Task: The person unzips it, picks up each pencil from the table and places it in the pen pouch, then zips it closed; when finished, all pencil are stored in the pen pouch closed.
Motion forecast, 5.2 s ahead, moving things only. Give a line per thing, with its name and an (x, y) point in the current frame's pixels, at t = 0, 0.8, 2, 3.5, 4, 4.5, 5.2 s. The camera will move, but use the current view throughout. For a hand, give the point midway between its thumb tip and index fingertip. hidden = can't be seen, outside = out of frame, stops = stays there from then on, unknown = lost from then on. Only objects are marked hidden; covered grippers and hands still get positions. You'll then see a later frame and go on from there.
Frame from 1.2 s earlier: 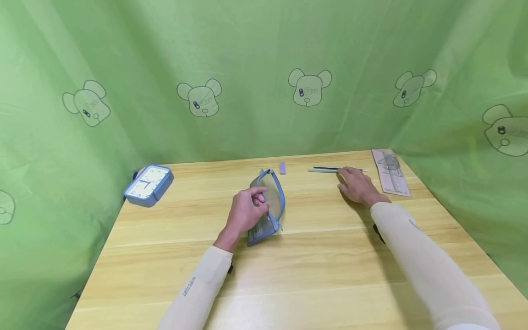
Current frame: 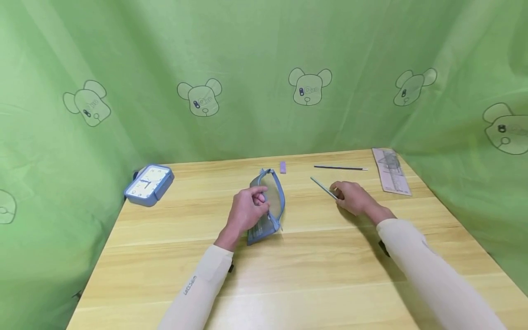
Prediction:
light blue pencil: (328, 192) (323, 202) (283, 202) hidden hidden hidden hidden
right hand: (345, 194) (336, 202) (294, 202) (290, 203) (311, 189) (355, 169) (352, 171)

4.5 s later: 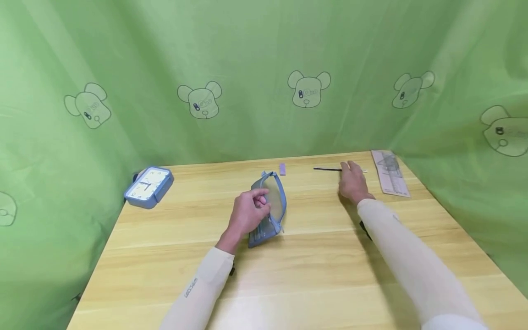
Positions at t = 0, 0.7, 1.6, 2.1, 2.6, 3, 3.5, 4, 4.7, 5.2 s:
dark navy pencil: (340, 170) (336, 175) (327, 204) (316, 204) (303, 200) (286, 204) (275, 207) hidden hidden hidden
left hand: (282, 199) (281, 199) (283, 201) (282, 200) (281, 198) (284, 200) (288, 202) (284, 197) (277, 195) (265, 193)
right hand: (354, 171) (352, 173) (338, 203) (329, 204) (316, 201) (301, 204) (288, 204) (287, 206) (312, 185) (310, 196)

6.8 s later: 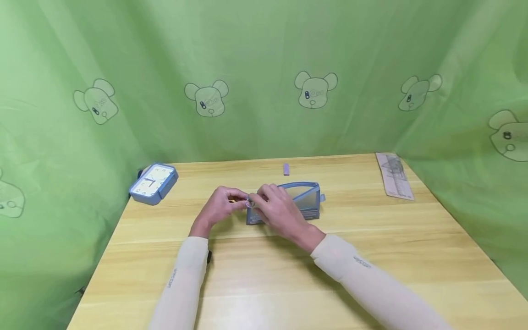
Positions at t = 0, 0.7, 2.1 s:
blue mesh pen pouch: (285, 203) (282, 204) (308, 200)
left hand: (263, 201) (262, 201) (255, 193)
right hand: (265, 202) (289, 194) (344, 203)

